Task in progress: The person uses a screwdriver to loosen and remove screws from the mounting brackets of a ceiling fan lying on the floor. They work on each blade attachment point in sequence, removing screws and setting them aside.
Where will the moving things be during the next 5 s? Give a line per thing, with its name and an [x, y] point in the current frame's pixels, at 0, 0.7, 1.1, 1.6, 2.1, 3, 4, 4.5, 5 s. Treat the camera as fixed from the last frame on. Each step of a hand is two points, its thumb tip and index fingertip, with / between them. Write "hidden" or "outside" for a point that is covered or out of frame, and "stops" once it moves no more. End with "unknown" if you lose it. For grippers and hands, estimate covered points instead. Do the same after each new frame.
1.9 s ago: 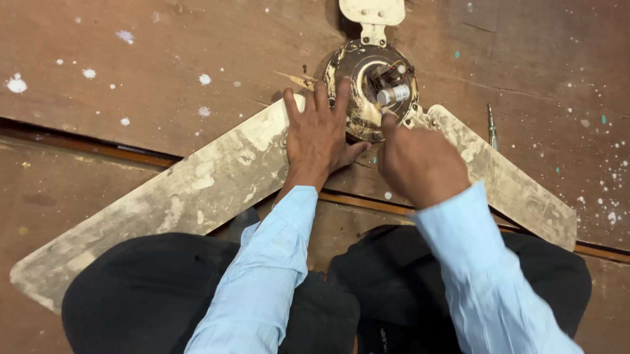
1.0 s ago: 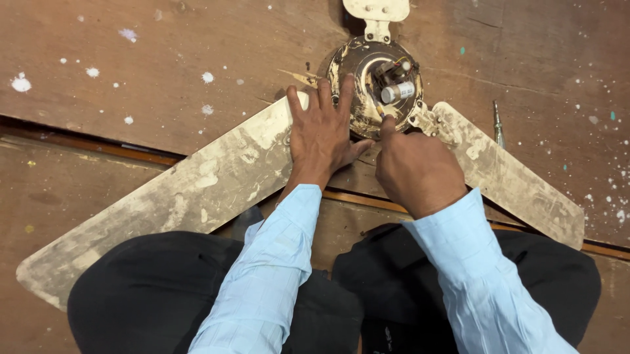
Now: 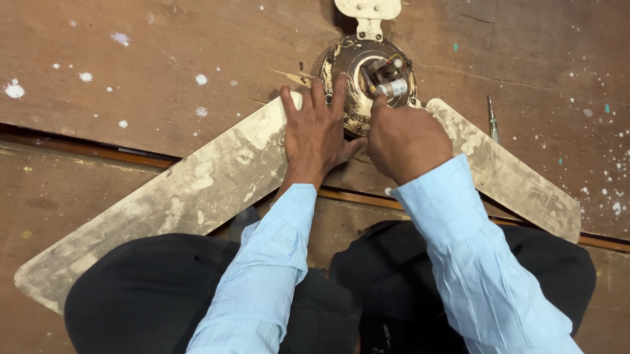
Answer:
purple-handled screwdriver: [375, 92] [376, 111] [376, 100] [376, 94] [375, 92] [384, 138] [408, 137] [406, 140] [428, 146]
left hand: [364, 146]/[337, 73] [364, 147]/[338, 74] [362, 145]/[337, 72] [362, 147]/[338, 74] [363, 148]/[338, 75] [358, 145]/[327, 76] [346, 160]/[332, 111] [355, 177]/[358, 128] [354, 168]/[349, 136]
right hand: [378, 130]/[386, 98] [379, 142]/[385, 114] [376, 140]/[388, 108] [376, 135]/[389, 99] [371, 139]/[387, 92] [387, 151]/[392, 149] [407, 144]/[410, 143] [408, 151]/[408, 145] [434, 163]/[435, 150]

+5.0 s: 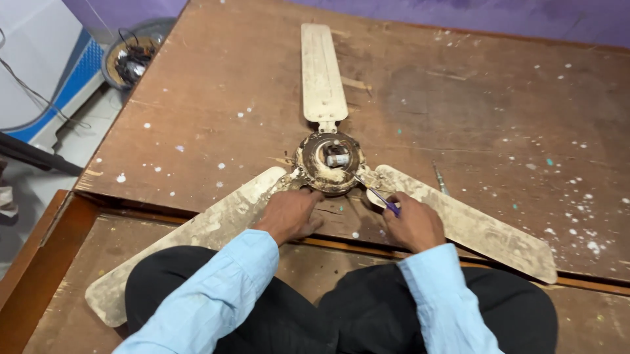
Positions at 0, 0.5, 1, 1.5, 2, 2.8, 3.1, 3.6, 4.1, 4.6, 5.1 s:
purple-handled screwdriver: [383, 200] [372, 186] [381, 190] [390, 187] [367, 184] [347, 201] [341, 201] [344, 199] [352, 199] [350, 199] [353, 172]
left hand: [321, 222]/[318, 199] [324, 195]/[324, 188] [319, 196]/[319, 197] [311, 205]/[323, 199] [324, 213]/[319, 175] [298, 193]/[298, 183] [288, 198]/[291, 154] [283, 208]/[284, 164] [285, 208]/[285, 165] [279, 201]/[285, 162] [291, 209]/[284, 164]
right hand: [388, 212]/[392, 202] [379, 191]/[377, 180] [390, 196]/[387, 186] [396, 196]/[398, 182] [372, 192]/[373, 180] [356, 215]/[351, 203] [349, 218]/[347, 204] [354, 212]/[350, 202] [354, 205]/[351, 194] [354, 206]/[356, 195] [364, 171]/[365, 164]

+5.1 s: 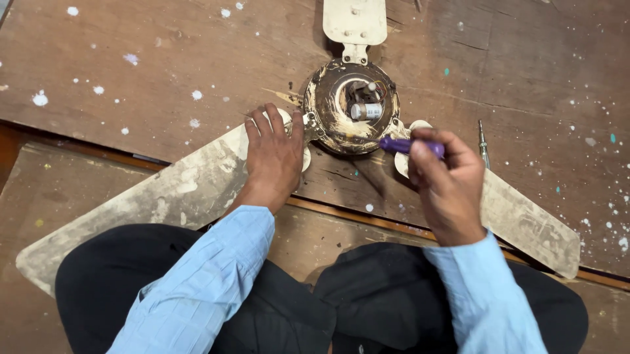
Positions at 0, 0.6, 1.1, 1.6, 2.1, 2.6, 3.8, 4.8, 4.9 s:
purple-handled screwdriver: [396, 146] [382, 165] [391, 168] [392, 162] [390, 164] [384, 165] [398, 149] [401, 144] [410, 139]
left hand: [296, 172]/[293, 111] [292, 155]/[294, 105] [291, 163]/[294, 105] [292, 155]/[295, 105] [292, 153]/[296, 105] stops
right hand: [414, 149]/[414, 136] [350, 149]/[354, 156] [372, 144]/[361, 157] [376, 134]/[360, 153] [373, 137]/[356, 154] [368, 137]/[354, 154] [379, 123]/[364, 148] [382, 117]/[367, 141] [388, 115]/[370, 138]

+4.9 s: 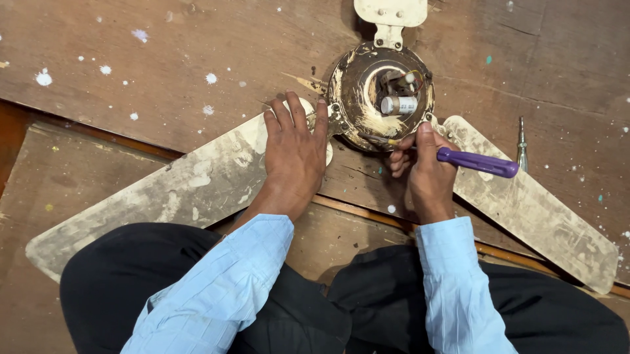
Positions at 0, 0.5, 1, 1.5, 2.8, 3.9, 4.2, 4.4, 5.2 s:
purple-handled screwdriver: [444, 154] [430, 162] [474, 153] [450, 157] [489, 149] [469, 151] [488, 148] [474, 152] [468, 153]
left hand: [313, 150]/[319, 98] [312, 154]/[319, 101] [312, 154]/[319, 101] [311, 154]/[320, 100] [352, 192]/[367, 147] [352, 188]/[375, 147] [357, 195]/[373, 148] [368, 202]/[369, 149] [368, 199]/[371, 150]
right hand: [422, 125]/[398, 148] [416, 129]/[395, 152] [453, 123]/[431, 150] [433, 130]/[412, 155] [464, 126]/[449, 148] [430, 137]/[424, 151] [450, 128]/[436, 145] [436, 134]/[424, 149] [429, 136]/[421, 149]

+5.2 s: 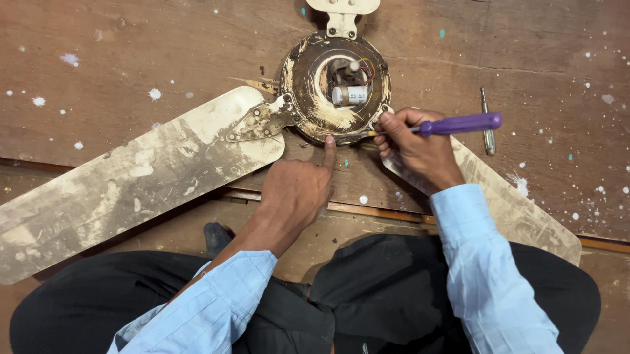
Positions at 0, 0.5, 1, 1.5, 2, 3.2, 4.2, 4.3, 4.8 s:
purple-handled screwdriver: [425, 129] [428, 129] [446, 122] [418, 136] [425, 130] [420, 140] [431, 114] [418, 131] [381, 192]
left hand: [333, 189]/[329, 139] [331, 189]/[329, 140] [318, 176]/[327, 138] [325, 185]/[328, 138] [330, 187]/[328, 137] [331, 189]/[329, 138] [319, 195]/[325, 134] [319, 199]/[322, 138] [322, 192]/[324, 143]
right hand: [384, 117]/[380, 131] [384, 121]/[383, 129] [395, 112]/[393, 119] [374, 131]/[377, 132] [372, 129]/[380, 129] [369, 133]/[374, 128] [437, 127]/[413, 94] [459, 162]/[411, 111] [376, 200]/[377, 173]

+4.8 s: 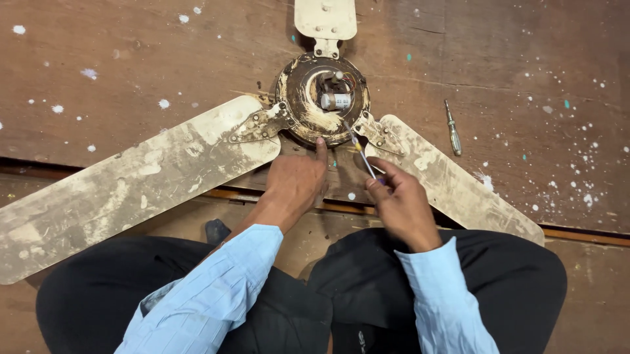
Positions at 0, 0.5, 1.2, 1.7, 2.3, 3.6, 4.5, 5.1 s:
purple-handled screwdriver: [372, 173] [364, 166] [358, 143] [351, 155] [353, 143] [349, 148] [354, 137] [353, 146]
right hand: [368, 180]/[368, 158] [366, 179]/[360, 158] [358, 164]/[354, 150] [355, 168]/[352, 148] [356, 167]/[351, 146] [351, 165]/[345, 154] [354, 160]/[351, 155] [353, 166]/[351, 149]

